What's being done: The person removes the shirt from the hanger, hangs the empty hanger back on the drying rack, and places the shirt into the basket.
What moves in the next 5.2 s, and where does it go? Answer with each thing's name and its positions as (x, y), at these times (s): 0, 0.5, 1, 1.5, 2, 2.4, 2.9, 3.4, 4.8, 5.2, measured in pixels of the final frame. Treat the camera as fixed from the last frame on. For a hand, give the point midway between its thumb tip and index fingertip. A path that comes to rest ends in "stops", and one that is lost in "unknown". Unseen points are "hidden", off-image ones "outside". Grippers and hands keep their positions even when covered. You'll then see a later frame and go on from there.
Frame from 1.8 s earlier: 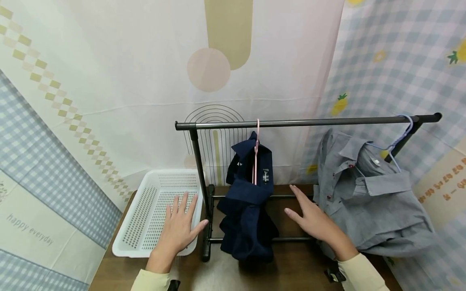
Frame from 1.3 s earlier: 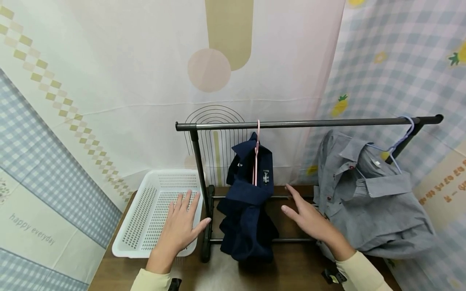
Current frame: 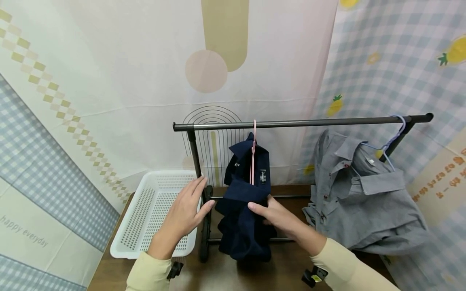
navy blue shirt: (245, 205) (245, 205) (245, 205) (245, 205) (245, 203) (246, 204) (247, 204) (248, 208) (256, 216) (259, 219)
pink wire hanger: (253, 161) (252, 161) (253, 161) (254, 161) (255, 161) (256, 163) (257, 165) (256, 172) (263, 179) (264, 184)
left hand: (213, 188) (213, 181) (218, 175) (222, 168) (226, 161) (233, 159) (243, 155) (259, 159) (267, 172) (269, 174)
right hand: (255, 195) (247, 200) (247, 203) (250, 201) (252, 201) (254, 202) (257, 206) (261, 211) (281, 219) (287, 218)

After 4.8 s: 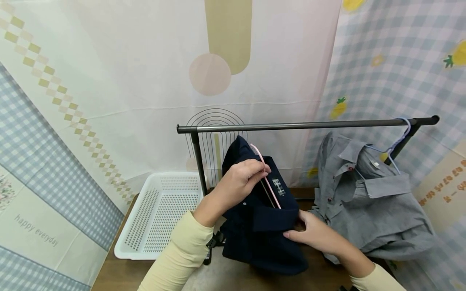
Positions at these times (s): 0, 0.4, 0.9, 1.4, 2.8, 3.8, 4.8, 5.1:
navy blue shirt: (258, 218) (262, 221) (269, 222) (274, 222) (278, 221) (258, 219) (253, 220) (253, 220)
pink wire hanger: (266, 181) (267, 186) (271, 187) (275, 188) (279, 186) (248, 183) (240, 183) (240, 183)
left hand: (270, 174) (272, 176) (277, 179) (282, 180) (290, 169) (257, 160) (245, 160) (246, 158)
right hand: (284, 221) (290, 221) (305, 211) (316, 205) (323, 181) (284, 179) (265, 178) (266, 178)

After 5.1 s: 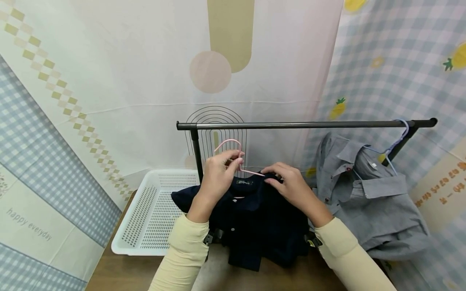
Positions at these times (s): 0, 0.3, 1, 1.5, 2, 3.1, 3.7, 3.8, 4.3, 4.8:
right hand: (264, 177) (265, 178) (274, 181) (283, 184) (295, 187) (308, 190) (309, 191) (309, 192) (308, 195) (303, 197)

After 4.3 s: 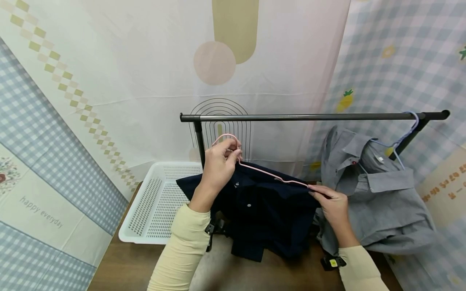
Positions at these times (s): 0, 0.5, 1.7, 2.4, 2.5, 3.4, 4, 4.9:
navy blue shirt: (259, 210) (258, 211) (251, 215) stops
pink wire hanger: (239, 174) (242, 173) (246, 174) (249, 176) (249, 176) (255, 178) (264, 177) (272, 179)
left hand: (242, 149) (243, 149) (252, 151) (257, 153) (259, 153) (264, 156) (248, 170) (242, 170)
right hand: (312, 189) (307, 191) (300, 186) (283, 183) (283, 185) (286, 191) (294, 192) (303, 194)

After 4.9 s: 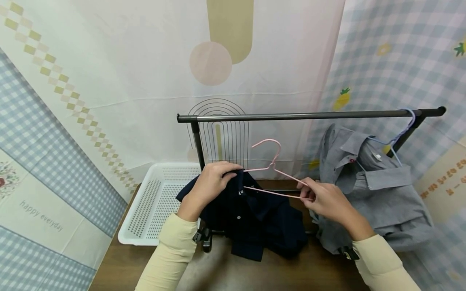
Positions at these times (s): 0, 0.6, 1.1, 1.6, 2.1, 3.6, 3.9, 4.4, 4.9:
pink wire hanger: (270, 179) (281, 178) (298, 172) (301, 167) (302, 165) (340, 150) (344, 152) (340, 157) (341, 160)
left hand: (241, 170) (232, 167) (226, 166) (241, 177) (261, 194) (232, 189) (223, 186) (218, 186) (217, 187)
right hand: (302, 193) (319, 194) (334, 195) (334, 192) (331, 191) (361, 183) (366, 188) (364, 196) (368, 191)

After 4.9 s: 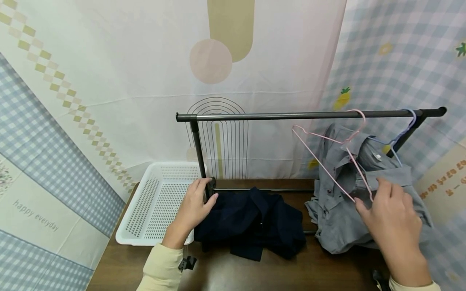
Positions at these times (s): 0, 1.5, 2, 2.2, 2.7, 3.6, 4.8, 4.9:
left hand: (217, 187) (244, 214) (247, 219) (248, 221) (248, 226) stops
right hand: (368, 191) (263, 225) (265, 230) (264, 230) (261, 231) (261, 230) (292, 214) (291, 213)

